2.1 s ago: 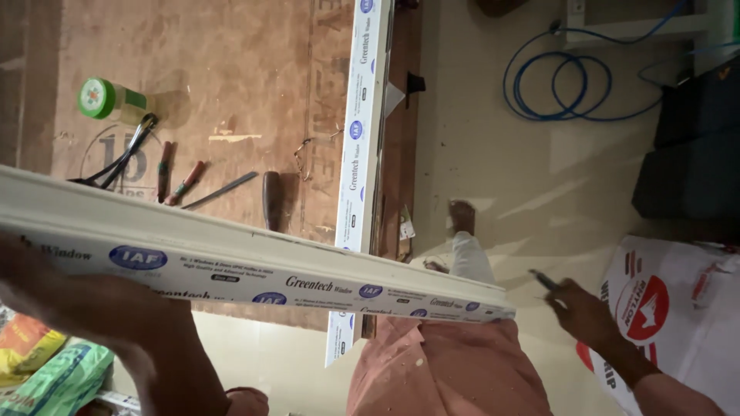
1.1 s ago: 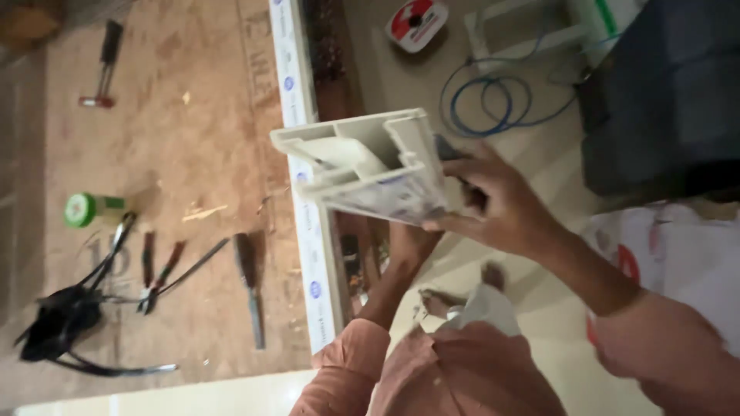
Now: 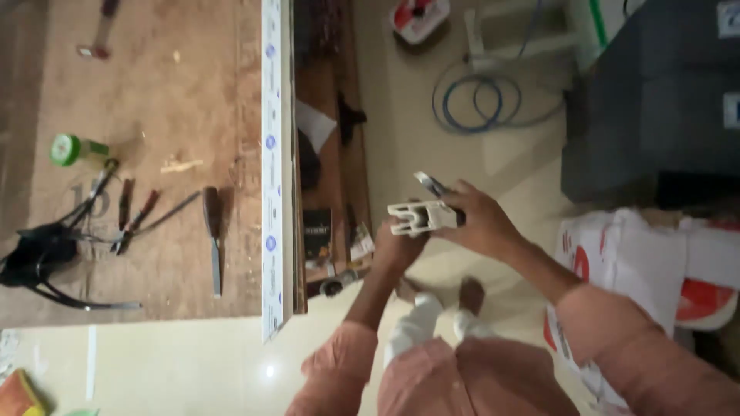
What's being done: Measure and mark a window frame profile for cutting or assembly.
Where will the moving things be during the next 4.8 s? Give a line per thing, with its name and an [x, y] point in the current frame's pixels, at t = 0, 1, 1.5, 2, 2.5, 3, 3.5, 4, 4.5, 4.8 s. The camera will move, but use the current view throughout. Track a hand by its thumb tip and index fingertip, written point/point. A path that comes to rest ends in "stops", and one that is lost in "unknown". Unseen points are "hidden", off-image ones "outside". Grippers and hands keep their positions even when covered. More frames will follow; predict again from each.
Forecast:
white uPVC window profile: [421, 217] [334, 169] [256, 180] [236, 198] [303, 234] [377, 295] [383, 279] stops
black utility knife with orange end: [439, 191] [377, 108] [408, 226] [391, 265] [439, 295] [433, 271] [431, 268] [435, 264] [429, 263] [425, 266]
left hand: [431, 223]/[425, 208] [404, 228]/[382, 195] [302, 243]/[267, 204] [291, 278]/[287, 224] [377, 271]/[358, 253] [406, 280]/[396, 267] stops
right hand: [434, 229]/[435, 201] [354, 149]/[351, 133] [397, 246]/[385, 224] [389, 290]/[392, 221] [430, 282]/[423, 259] [440, 277]/[432, 266] [436, 270]/[430, 265] [441, 267]/[434, 262] [435, 268]/[428, 261] [432, 271]/[424, 263]

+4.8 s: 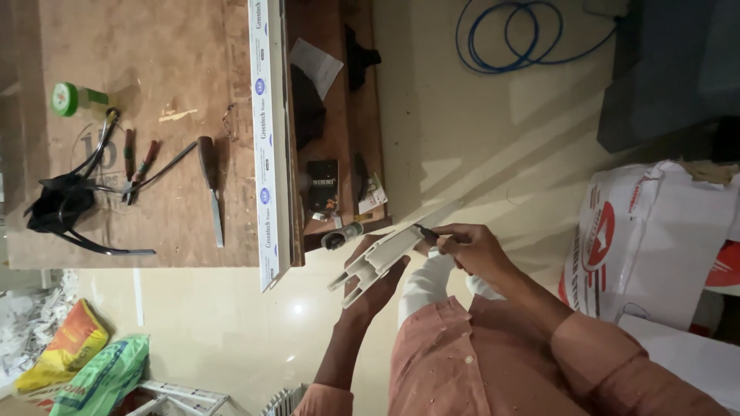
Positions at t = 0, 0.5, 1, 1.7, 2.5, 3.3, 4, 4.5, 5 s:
white uPVC window profile: [382, 258] [385, 260] [398, 246] [391, 242] [395, 252] [391, 202] [235, 107] [346, 80] [301, 88]
white uPVC window profile: [268, 110] [268, 110] [268, 110] [268, 110] [268, 110] [268, 110] [268, 110] [275, 135] [212, 153]
black utility knife with orange end: [432, 237] [425, 250] [401, 281] [486, 233] [512, 257] [515, 244] [428, 189] [353, 142] [264, 88]
left hand: [406, 258]/[396, 241] [409, 255]/[402, 245] [415, 256]/[403, 244] [410, 247]/[406, 238] [414, 253]/[402, 235] [415, 242]/[397, 225] [91, 188]/[112, 159] [281, 200]/[242, 174] [201, 228]/[189, 198]
right hand: [440, 242]/[432, 232] [434, 258]/[422, 244] [410, 296]/[397, 271] [495, 255]/[470, 223] [485, 255]/[498, 262] [479, 257]/[498, 231] [447, 267]/[455, 223] [318, 161]/[350, 141] [240, 108]/[263, 77]

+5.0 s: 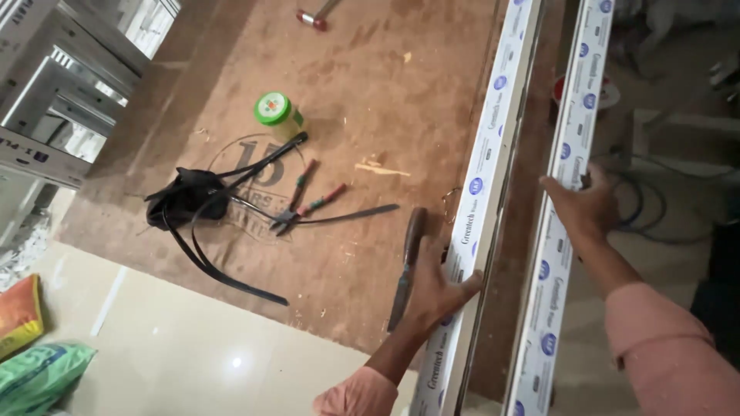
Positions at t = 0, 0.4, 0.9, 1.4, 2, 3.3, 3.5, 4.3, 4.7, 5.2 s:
white uPVC window profile: [564, 191] [529, 205] [519, 229] outside stops
white uPVC window profile: [479, 202] [464, 206] [486, 212] [531, 216] [538, 218] [529, 195] [530, 188] [556, 41] stops
black utility knife with orange end: [585, 181] [539, 170] [542, 197] [579, 341] [603, 387] [535, 338] [576, 318] [657, 22] outside outside
left hand: [477, 273]/[458, 234] [460, 289]/[442, 246] [485, 295]/[467, 255] [537, 301]/[508, 251] [554, 292]/[522, 250] [534, 273]/[498, 235] [542, 257]/[500, 217] [577, 21]/[554, 12] [574, 24]/[549, 20] [567, 28]/[543, 24]
right hand: [544, 184]/[575, 171] [507, 173]/[535, 165] [516, 195]/[541, 190] [582, 306]/[593, 296] [572, 342]/[567, 336] [521, 342]/[515, 332] [556, 321]/[556, 315] [653, 22]/[641, 11] outside outside

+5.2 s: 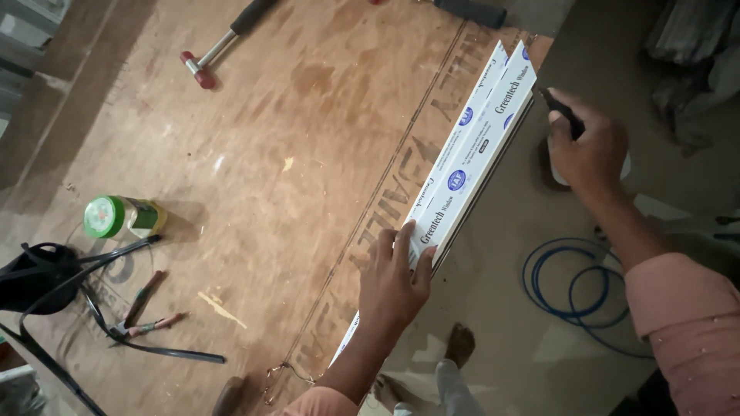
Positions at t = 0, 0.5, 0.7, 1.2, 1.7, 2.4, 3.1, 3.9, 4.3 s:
black utility knife with orange end: [565, 116] [569, 120] [570, 118] [567, 110] [607, 177] [631, 144] [619, 153] [597, 197] [585, 203]
right hand: [553, 116]/[553, 93] [546, 114]/[554, 108] [550, 111]/[551, 104] [549, 106]/[545, 99] [537, 139]/[530, 133] [549, 113]/[544, 106] [540, 120]/[536, 118] [519, 168]/[512, 164] [510, 169]/[504, 164]

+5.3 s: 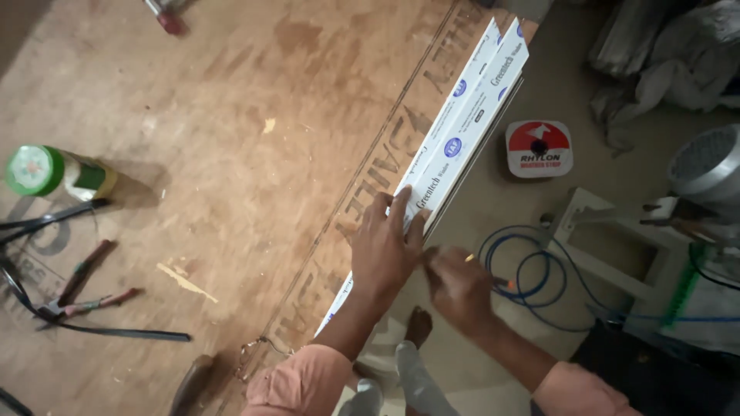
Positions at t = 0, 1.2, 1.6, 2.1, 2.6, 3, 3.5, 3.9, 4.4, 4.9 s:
white uPVC window profile: [416, 210] [363, 278] [360, 286] [340, 313] [338, 307] [334, 307] [330, 319] [328, 329] stops
black utility knife with orange end: [497, 282] [467, 319] [431, 382] [439, 300] [422, 387] [410, 400] [384, 402] outside outside outside
left hand: [425, 212]/[406, 186] [354, 294]/[346, 270] [346, 302]/[339, 280] [310, 368]/[303, 332] [306, 363]/[300, 328] [305, 363]/[300, 327] [304, 371]/[298, 335] stops
right hand: [432, 255]/[428, 250] [401, 283]/[394, 279] [367, 349]/[359, 341] [402, 269]/[400, 261] [362, 339]/[358, 331] [354, 349]/[350, 343] [347, 366]/[343, 360] outside outside outside

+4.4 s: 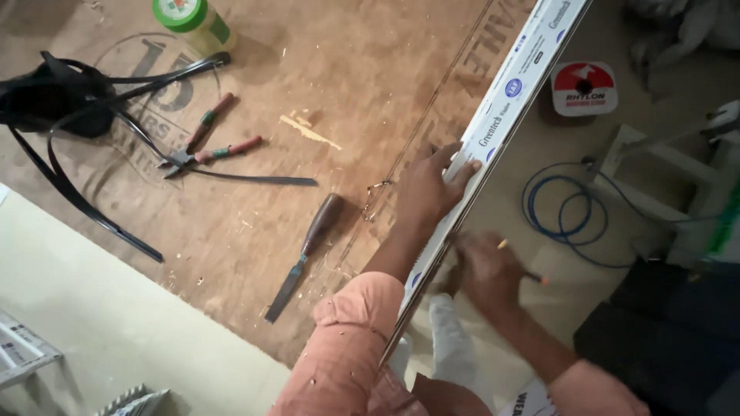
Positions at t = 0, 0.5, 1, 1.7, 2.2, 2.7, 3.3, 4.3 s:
white uPVC window profile: [504, 116] [499, 116] [498, 128] [451, 213] [445, 235] [440, 244] stops
black utility knife with orange end: [526, 274] [525, 272] [492, 350] [455, 397] outside outside outside outside
left hand: [475, 164]/[459, 144] [474, 165]/[458, 144] [471, 177]/[455, 155] [432, 261]/[417, 219] [436, 268]/[420, 225] [435, 271]/[418, 230] stops
right hand: [461, 250]/[454, 242] [462, 241]/[459, 235] [429, 316]/[424, 312] [395, 366]/[385, 356] [386, 397]/[384, 386] outside/[359, 407] outside outside

